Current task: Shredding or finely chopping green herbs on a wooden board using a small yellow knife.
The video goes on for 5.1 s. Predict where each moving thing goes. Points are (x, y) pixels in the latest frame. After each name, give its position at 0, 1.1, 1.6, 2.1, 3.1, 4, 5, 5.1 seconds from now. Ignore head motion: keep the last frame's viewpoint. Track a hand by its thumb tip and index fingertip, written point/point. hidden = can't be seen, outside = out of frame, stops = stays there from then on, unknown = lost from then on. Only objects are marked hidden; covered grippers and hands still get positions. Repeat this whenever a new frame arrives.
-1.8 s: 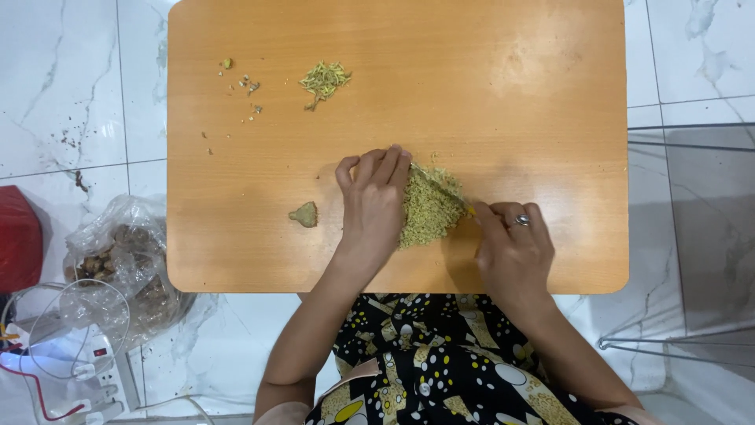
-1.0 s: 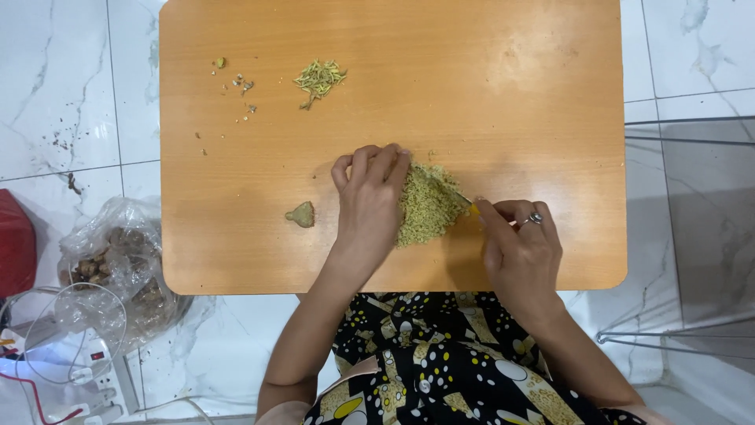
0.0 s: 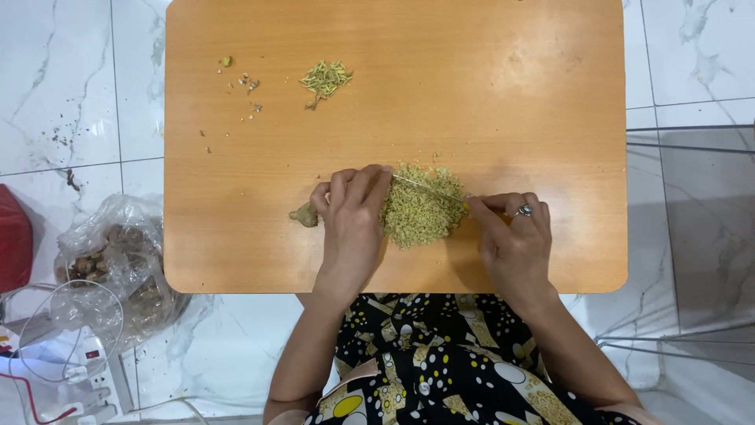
small knife with yellow handle: (454, 198) (454, 192) (452, 197) (458, 203) (449, 191) (446, 193) (458, 213) (458, 212)
left hand: (368, 205)/(392, 174) (365, 201)/(389, 167) (366, 209)/(389, 175) (371, 213)/(391, 180) (368, 202)/(389, 166) (356, 210)/(379, 175) (372, 220)/(393, 193) (377, 220)/(394, 188)
right hand: (486, 209)/(467, 202) (485, 203)/(464, 200) (484, 208)/(466, 204) (496, 211)/(473, 211) (483, 202)/(466, 197) (482, 202)/(462, 200) (487, 222)/(476, 218) (483, 220)/(472, 215)

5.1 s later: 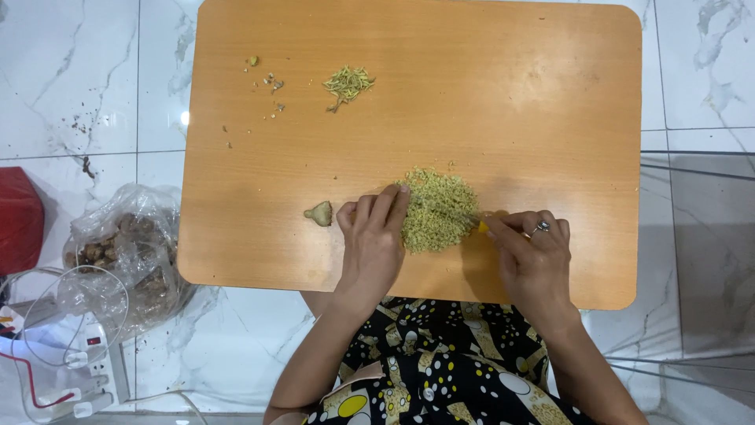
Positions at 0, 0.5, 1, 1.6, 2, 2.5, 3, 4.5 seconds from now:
small knife with yellow handle: (470, 218) (467, 184) (464, 189) (453, 187) stops
left hand: (389, 223)/(409, 193) (378, 199)/(401, 166) (372, 210)/(393, 177) (366, 207)/(385, 177) (365, 207)/(382, 185) (371, 202)/(381, 186) (372, 197)/(380, 186) (374, 193)/(385, 195)
right hand: (494, 227)/(483, 223) (489, 190)/(484, 188) (486, 193)/(479, 191) (471, 188)/(466, 189) (470, 188)/(463, 188) (499, 185)/(485, 183) (499, 185)/(488, 185) (482, 194)/(474, 185)

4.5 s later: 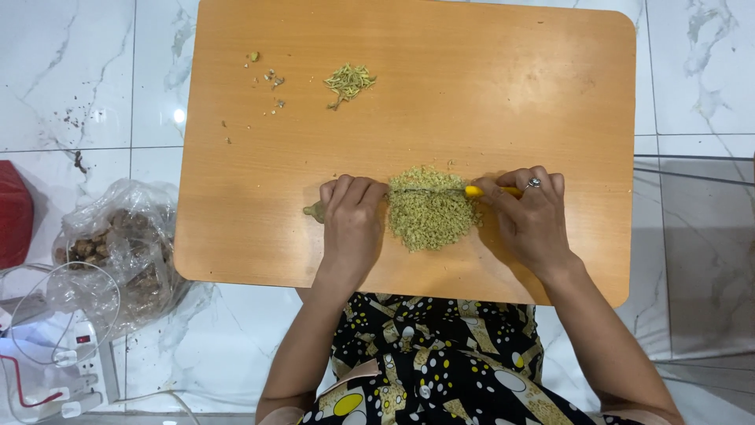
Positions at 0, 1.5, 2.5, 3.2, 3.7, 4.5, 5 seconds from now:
small knife with yellow handle: (459, 190) (460, 193) (466, 195) (463, 202) (466, 212) stops
left hand: (377, 191)/(389, 193) (377, 199)/(389, 199) (373, 201)/(389, 206) (375, 205)/(390, 210) (385, 213)/(397, 220) stops
right hand: (486, 193)/(478, 184) (492, 190)/(479, 188) (495, 192)/(486, 188) (493, 200)/(481, 196) (503, 211)/(478, 209) (503, 219)/(476, 214) (509, 215)/(489, 212)

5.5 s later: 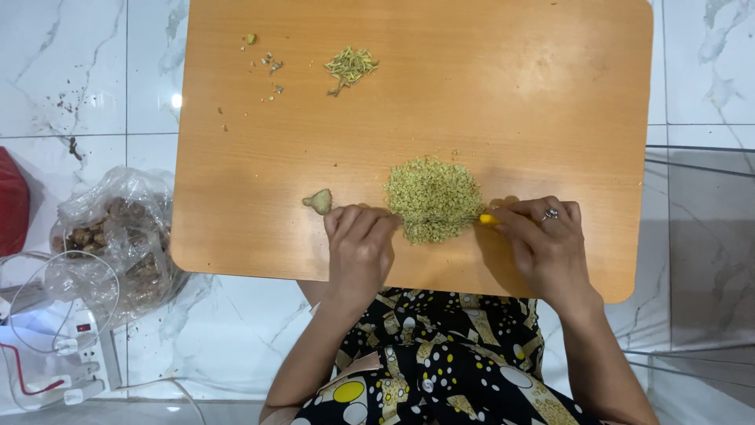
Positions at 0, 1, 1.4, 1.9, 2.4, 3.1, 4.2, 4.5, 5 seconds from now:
small knife with yellow handle: (473, 218) (482, 223) (475, 239) (475, 227) (481, 228) (502, 221) (484, 216) (469, 212) (463, 205)
left hand: (389, 217)/(399, 222) (392, 227)/(406, 230) (388, 235)/(404, 239) (388, 225)/(402, 230) (393, 236)/(407, 240) (414, 244)/(431, 246) (395, 231)/(408, 229) (384, 222)/(397, 225) (374, 212)/(389, 213)
right hand: (498, 218)/(493, 218) (516, 222)/(508, 219) (502, 238)/(497, 236) (502, 226)/(497, 224) (508, 224)/(505, 223) (526, 215)/(522, 216) (519, 214)/(508, 214) (495, 212)/(491, 212) (488, 204)/(482, 201)

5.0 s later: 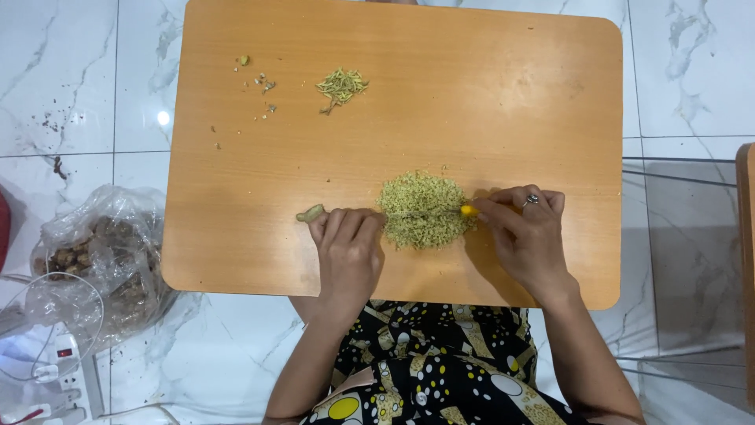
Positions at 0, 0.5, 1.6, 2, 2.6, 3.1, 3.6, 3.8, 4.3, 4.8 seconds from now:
left hand: (370, 219)/(385, 220) (372, 207)/(385, 205) (370, 211)/(390, 208) (368, 205)/(389, 201) (371, 200)/(386, 198) (367, 207)/(385, 194) (380, 214)/(388, 210) (380, 214)/(386, 212) (381, 221)/(385, 222) (376, 220)/(385, 224)
right hand: (479, 210)/(473, 208) (484, 203)/(480, 201) (482, 201)/(479, 199) (487, 200)/(485, 196) (488, 195)/(484, 195) (477, 204)/(477, 202) (488, 217)/(485, 219) (484, 218)/(478, 219) (486, 220)/(482, 224) (481, 218)/(475, 222)

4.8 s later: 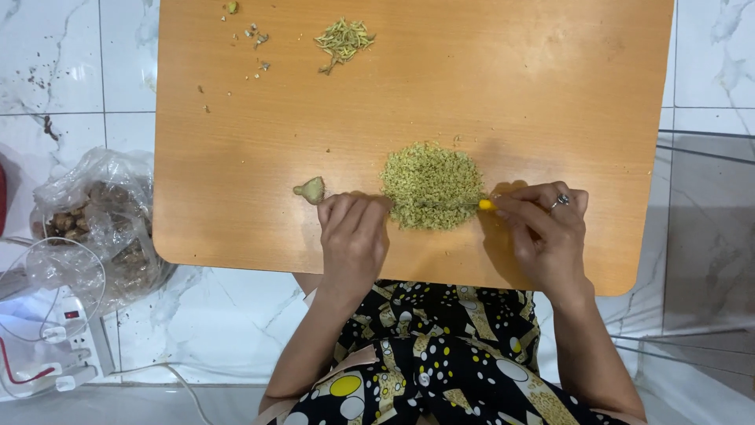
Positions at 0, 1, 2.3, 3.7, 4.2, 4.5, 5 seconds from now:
small knife with yellow handle: (471, 204) (470, 212) (477, 199) (475, 192) stops
right hand: (501, 200)/(494, 205) (507, 208)/(494, 216) (512, 195)/(496, 201) (511, 191)/(500, 195) (506, 195)/(498, 194) (509, 184)/(503, 181) (504, 188)/(499, 185)

